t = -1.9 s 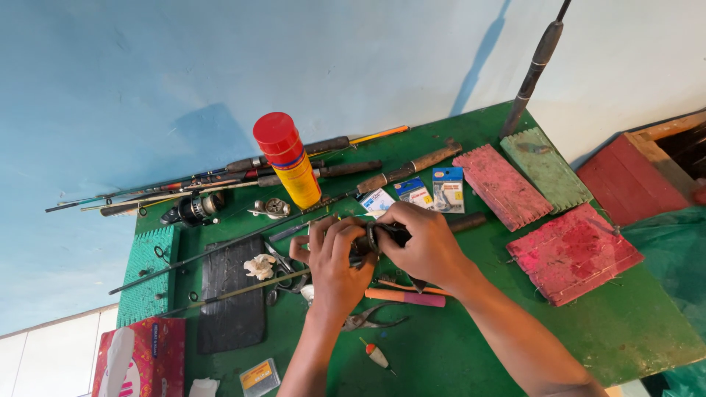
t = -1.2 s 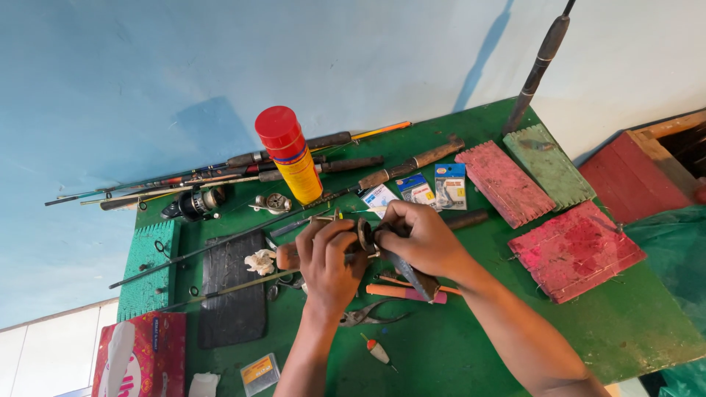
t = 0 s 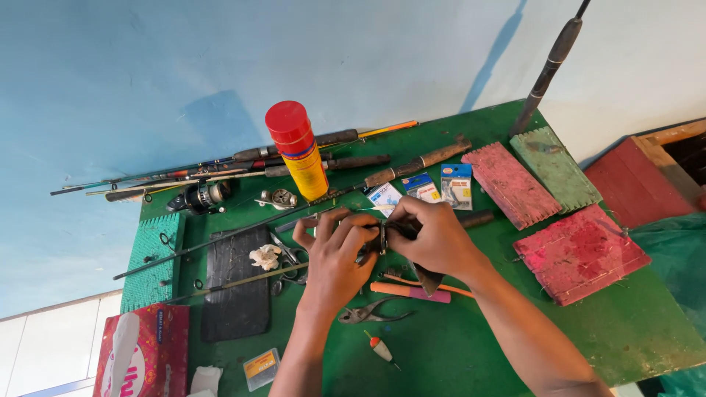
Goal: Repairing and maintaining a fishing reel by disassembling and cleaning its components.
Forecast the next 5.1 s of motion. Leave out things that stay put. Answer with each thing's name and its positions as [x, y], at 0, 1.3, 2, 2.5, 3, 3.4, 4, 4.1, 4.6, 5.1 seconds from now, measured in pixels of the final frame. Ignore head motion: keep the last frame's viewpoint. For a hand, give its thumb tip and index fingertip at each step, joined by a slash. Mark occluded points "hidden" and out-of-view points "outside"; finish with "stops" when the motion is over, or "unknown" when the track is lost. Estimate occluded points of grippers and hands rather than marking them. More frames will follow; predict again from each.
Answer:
black and silver fishing reel with open spool: [372, 239] [368, 241] [366, 242] [339, 228] stops
small dark sandpaper piece: [422, 268] [404, 238] [403, 234] [397, 250] [416, 258] stops
fishing rod with dark grip and silver reel seat: [249, 154] [249, 154] [249, 154] [249, 154] [249, 154] [249, 154] [246, 152] [249, 151] [334, 133] [364, 135]
left hand: [372, 232]/[372, 234] [375, 249]/[368, 234] [375, 254]/[364, 235] [351, 243]/[340, 210] [347, 247]/[341, 219] [347, 247]/[345, 219] [346, 248]/[348, 219] [346, 249]/[346, 219] [347, 244]/[343, 219] [350, 243]/[345, 217]
right hand: [389, 233]/[391, 224] [387, 228]/[388, 231] [387, 225]/[389, 230] [391, 265]/[384, 249] [376, 175]/[376, 174] [329, 138]/[327, 137] [319, 139]/[323, 142] [322, 137]/[325, 140] [411, 129]/[407, 118] [439, 131]/[436, 117]

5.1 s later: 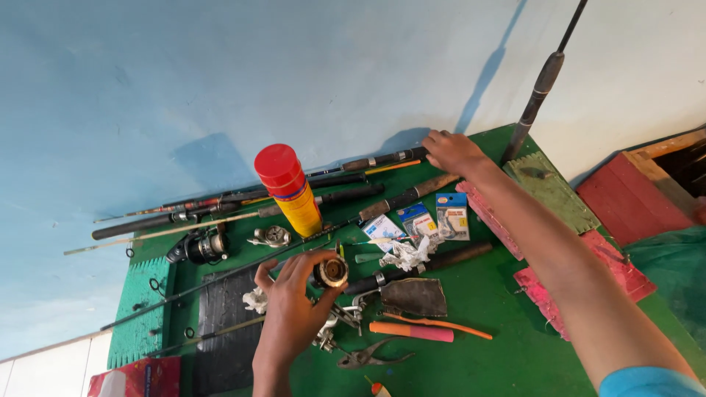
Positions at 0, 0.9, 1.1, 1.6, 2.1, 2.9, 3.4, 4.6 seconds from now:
black and silver fishing reel with open spool: [329, 272] [349, 286] [344, 285] [339, 275] [344, 278] [348, 281] [345, 285] [347, 291]
small dark sandpaper piece: [414, 297] [399, 294] [405, 289] [388, 262] [389, 253] [396, 262] [393, 275] [384, 283]
left hand: [342, 286]/[336, 260] [356, 305]/[355, 266] [353, 303]/[348, 264] [357, 287]/[332, 250] [357, 290]/[341, 262] [363, 297]/[344, 265] [359, 295]/[344, 262] [362, 307]/[352, 278]
right hand: [430, 157]/[426, 144] [409, 315]/[409, 302] [417, 292]/[420, 295] [406, 254]/[378, 227] [381, 273]/[372, 253] [380, 262]/[372, 260] [373, 271]/[368, 269] [366, 273]/[365, 276]

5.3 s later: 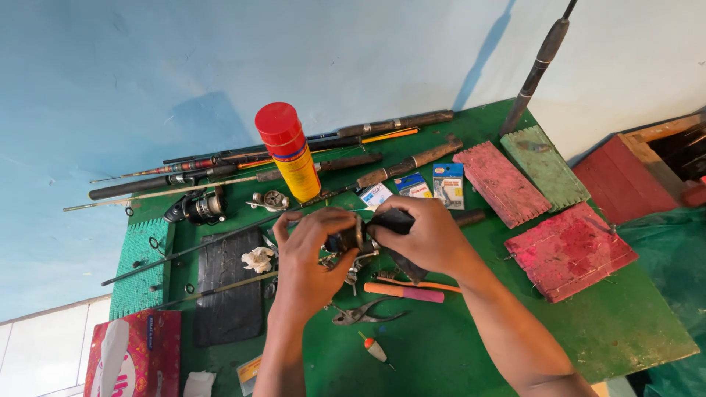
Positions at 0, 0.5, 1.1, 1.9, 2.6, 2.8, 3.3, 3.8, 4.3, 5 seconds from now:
black and silver fishing reel with open spool: [346, 236] [351, 229] [352, 234] [358, 234] [344, 244] [351, 244] [356, 242] [355, 240] [348, 230] [360, 228]
small dark sandpaper piece: [397, 235] [394, 254] [390, 250] [415, 266] [381, 281] [390, 281] [409, 277] [395, 272] [377, 253] [389, 244]
left hand: [354, 244]/[355, 222] [357, 241]/[350, 209] [352, 227]/[362, 213] [367, 235]/[377, 231] [349, 227]/[353, 227] [357, 235]/[365, 237] [360, 233]/[364, 237] [359, 235]/[367, 241] [353, 231]/[347, 218] [365, 231]/[363, 208]
right hand: [375, 225]/[370, 219] [377, 224]/[371, 218] [371, 218]/[374, 220] [374, 230]/[386, 232] [369, 237]/[371, 233] [370, 234]/[375, 237] [376, 233]/[376, 241] [369, 229]/[380, 233] [370, 216]/[375, 223] [376, 212]/[381, 219]

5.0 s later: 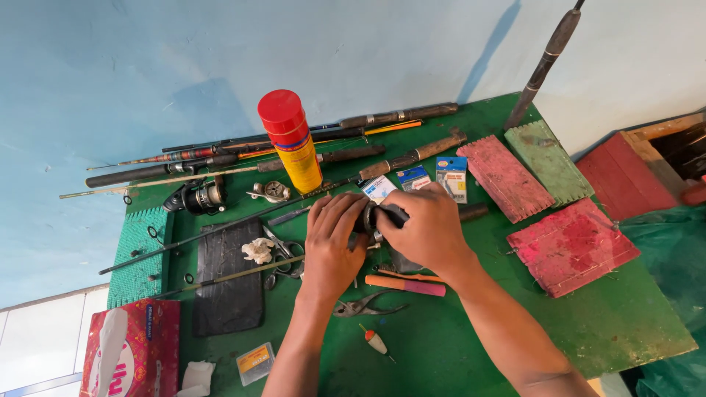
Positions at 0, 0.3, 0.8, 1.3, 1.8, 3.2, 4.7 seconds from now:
black and silver fishing reel with open spool: [363, 219] [356, 220] [351, 218] [359, 221] [338, 220] [346, 226] [350, 234]
small dark sandpaper piece: [398, 234] [353, 259] hidden hidden [412, 232] [420, 239] [420, 239]
orange toothbrush: [413, 276] [413, 276] [413, 276] [413, 276] [413, 276] [441, 270] [419, 210]
left hand: [368, 223]/[367, 199] [361, 228]/[358, 201] [361, 221]/[346, 203] [362, 221]/[360, 207] [344, 223]/[339, 201] [357, 232]/[350, 206] [367, 247]/[357, 210]
right hand: [380, 203]/[385, 210] [370, 205]/[370, 212] [381, 213]/[384, 223] [378, 204]/[374, 208] [415, 236]/[415, 236] [384, 263]/[393, 268] [414, 209]/[392, 196]

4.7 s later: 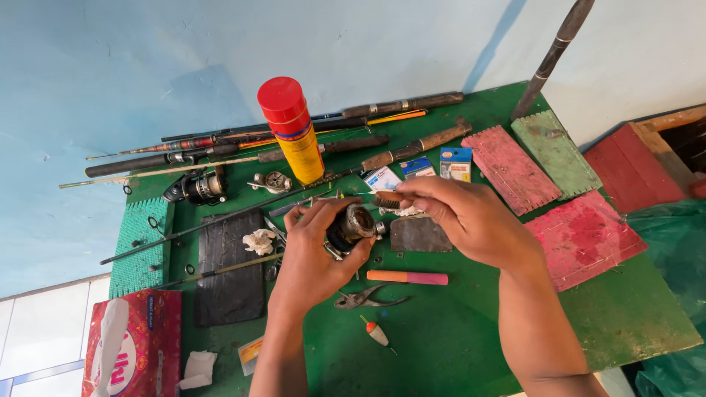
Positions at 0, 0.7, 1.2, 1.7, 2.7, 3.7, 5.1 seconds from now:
right hand: [417, 200]/[395, 186] [411, 211]/[400, 216] [413, 207]/[398, 211] [407, 193]/[403, 198] [398, 211]/[393, 217] [405, 200]/[388, 209] [416, 201]/[400, 217]

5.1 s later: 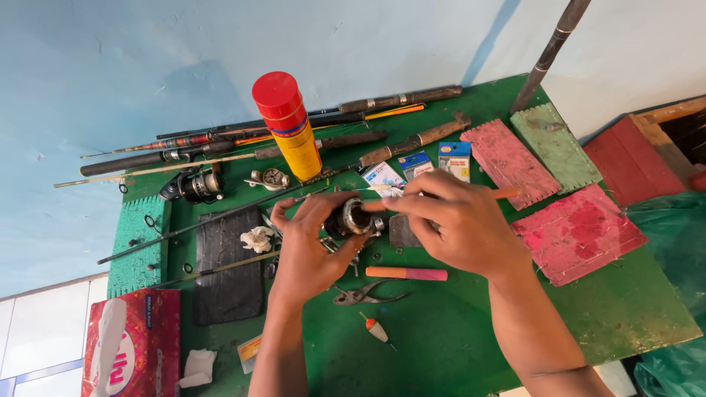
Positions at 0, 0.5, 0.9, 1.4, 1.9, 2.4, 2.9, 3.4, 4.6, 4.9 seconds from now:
black and silver fishing reel with open spool: [350, 218] [349, 216] [354, 216] [350, 215] [352, 217] [353, 217] [348, 219] [338, 218] [347, 233] [348, 233]
orange toothbrush: [440, 200] [429, 205] [434, 193] [436, 197] [433, 193] [431, 190] [429, 201] [426, 219] [414, 262] [414, 262]
left hand: [364, 231]/[356, 197] [365, 226]/[352, 192] [365, 224]/[358, 195] [359, 225]/[352, 193] [360, 227]/[354, 197] [365, 229]/[355, 196] [360, 232]/[352, 196] [352, 229]/[341, 193] [368, 247]/[345, 206] [370, 252]/[347, 208]
right hand: [413, 198]/[397, 215] [413, 207]/[388, 207] [407, 198]/[389, 210] [411, 197]/[391, 211] [405, 196]/[390, 210] [403, 191]/[392, 209] [406, 204]/[397, 217] [418, 221]/[417, 224] [414, 225]/[407, 207] [410, 217]/[402, 207]

